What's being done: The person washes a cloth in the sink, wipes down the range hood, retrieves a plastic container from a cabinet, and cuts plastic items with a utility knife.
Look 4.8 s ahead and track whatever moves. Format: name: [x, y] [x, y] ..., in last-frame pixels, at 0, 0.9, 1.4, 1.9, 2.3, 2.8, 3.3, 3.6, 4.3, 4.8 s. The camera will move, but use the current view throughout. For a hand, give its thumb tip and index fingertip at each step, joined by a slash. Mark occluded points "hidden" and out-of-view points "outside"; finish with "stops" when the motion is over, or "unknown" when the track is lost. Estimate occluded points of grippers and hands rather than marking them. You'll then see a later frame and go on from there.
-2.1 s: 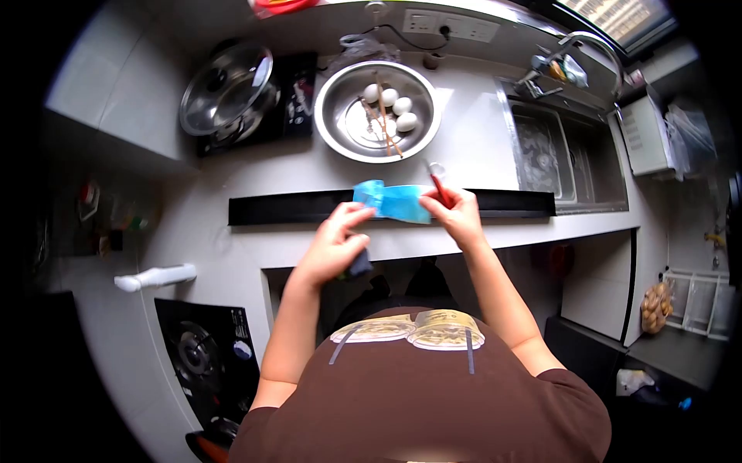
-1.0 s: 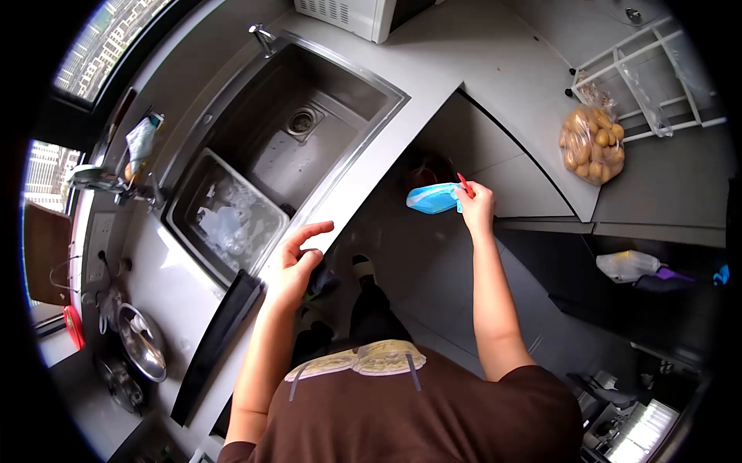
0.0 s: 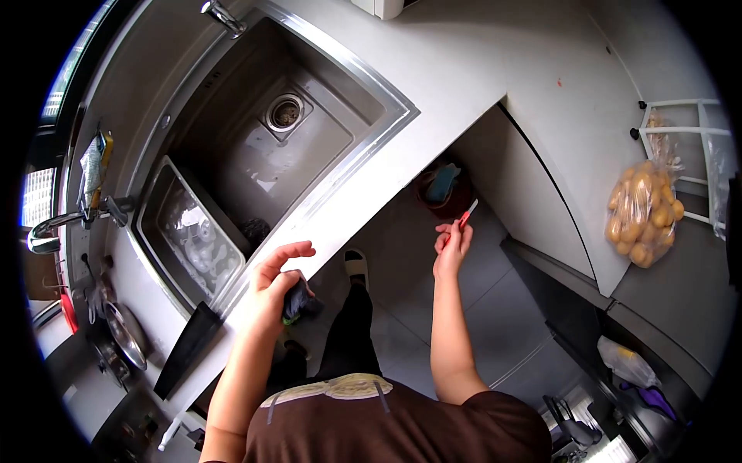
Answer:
red utility knife: [465, 218] [185, 405] [168, 402] [161, 348] [150, 396] [159, 438] [175, 449] [163, 326] [245, 145] [242, 177]
dark gray cloth with green trim: [299, 301] [235, 424] [232, 462] [205, 443] [172, 428] [205, 462] outside [188, 391] [204, 280] [193, 296]
small clear plastic container: [158, 348] [158, 348] [158, 348] [158, 348] [150, 400] [178, 450] [168, 443] [143, 337] [175, 199] [156, 219]
left hand: [298, 277]/[309, 248] [217, 413]/[217, 403] [214, 455]/[211, 449] [190, 434]/[189, 430] [165, 420]/[155, 418] [185, 458]/[174, 444] [167, 458]/[159, 430] [129, 356]/[150, 344] [149, 212]/[168, 216] [141, 238]/[147, 229]
right hand: [454, 223]/[451, 223] [196, 412]/[194, 410] [178, 410]/[178, 405] [161, 349]/[159, 344] [154, 399]/[152, 399] [166, 443]/[161, 437] [191, 459]/[179, 449] [199, 354]/[178, 332] [281, 156]/[259, 158] [269, 182]/[251, 170]

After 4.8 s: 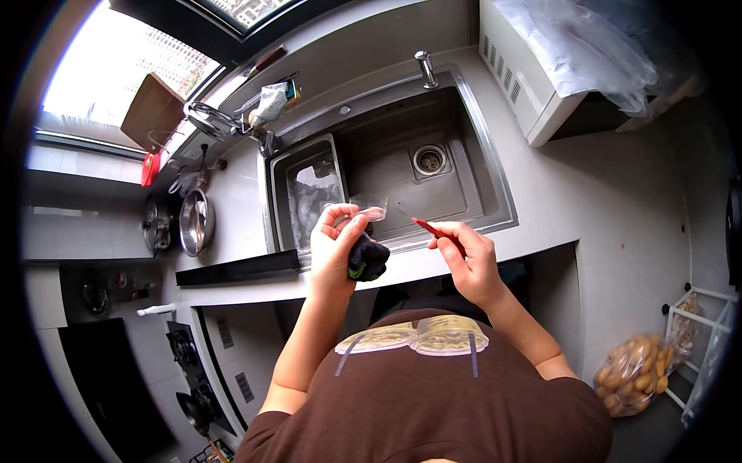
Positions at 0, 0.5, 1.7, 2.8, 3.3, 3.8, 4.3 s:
red utility knife: [430, 228] [421, 227] [518, 365] [509, 310] stops
dark gray cloth with green trim: [368, 258] [354, 249] [492, 358] [495, 304] stops
small clear plastic container: [368, 210] [363, 208] [511, 349] [505, 301] stops
left hand: [360, 216]/[356, 209] [366, 224]/[345, 205] [506, 356]/[513, 344] [504, 307]/[503, 297] stops
right hand: [441, 239]/[435, 228] [439, 241]/[436, 227] [519, 373]/[522, 369] [510, 315]/[512, 311] stops

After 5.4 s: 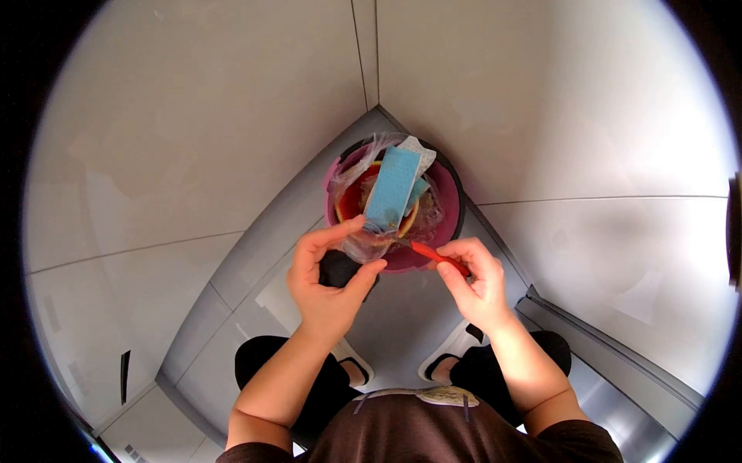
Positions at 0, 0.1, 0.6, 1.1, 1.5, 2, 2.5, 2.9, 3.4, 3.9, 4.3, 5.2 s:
dark gray cloth with green trim: [342, 271] [340, 270] [345, 271] [347, 271] [354, 271] [359, 274] [355, 271] [356, 270] [351, 266] [346, 263] [351, 263] [351, 259]
left hand: [383, 263]/[345, 229] [380, 262]/[342, 228] [382, 263]/[350, 228] [383, 262]/[352, 229] [381, 256]/[354, 224] [377, 252]/[357, 221] [380, 256]/[357, 220] [377, 254]/[355, 218] [375, 252]/[353, 218] [385, 256]/[351, 222] [391, 258]/[358, 222] [387, 253]/[356, 218]

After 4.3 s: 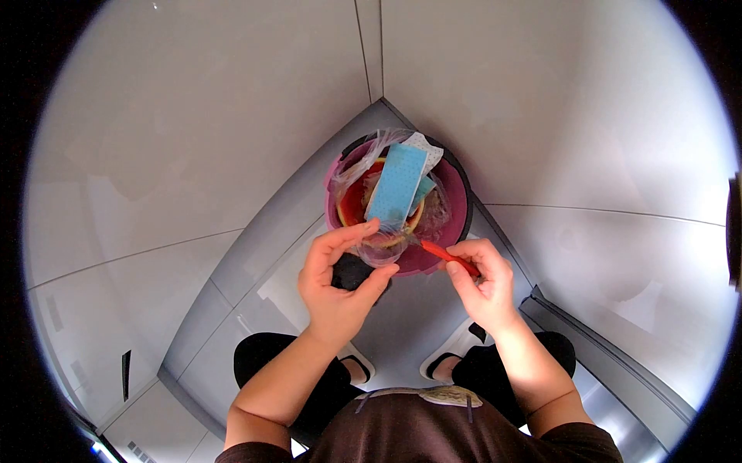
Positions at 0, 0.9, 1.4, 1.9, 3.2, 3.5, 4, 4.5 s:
dark gray cloth with green trim: [352, 273] [352, 269] [359, 271] [362, 271] [368, 280] [368, 281] [366, 282] [369, 291]
small clear plastic container: [383, 244] [378, 240] [377, 233] [376, 231] [378, 235] [379, 235] [375, 235] [374, 240]
left hand: [395, 268]/[359, 229] [391, 262]/[358, 224] [382, 256]/[359, 221] [379, 251]/[360, 220] [376, 250]/[366, 220] [374, 247]/[370, 220] [370, 246]/[368, 221] [368, 249]/[372, 225]

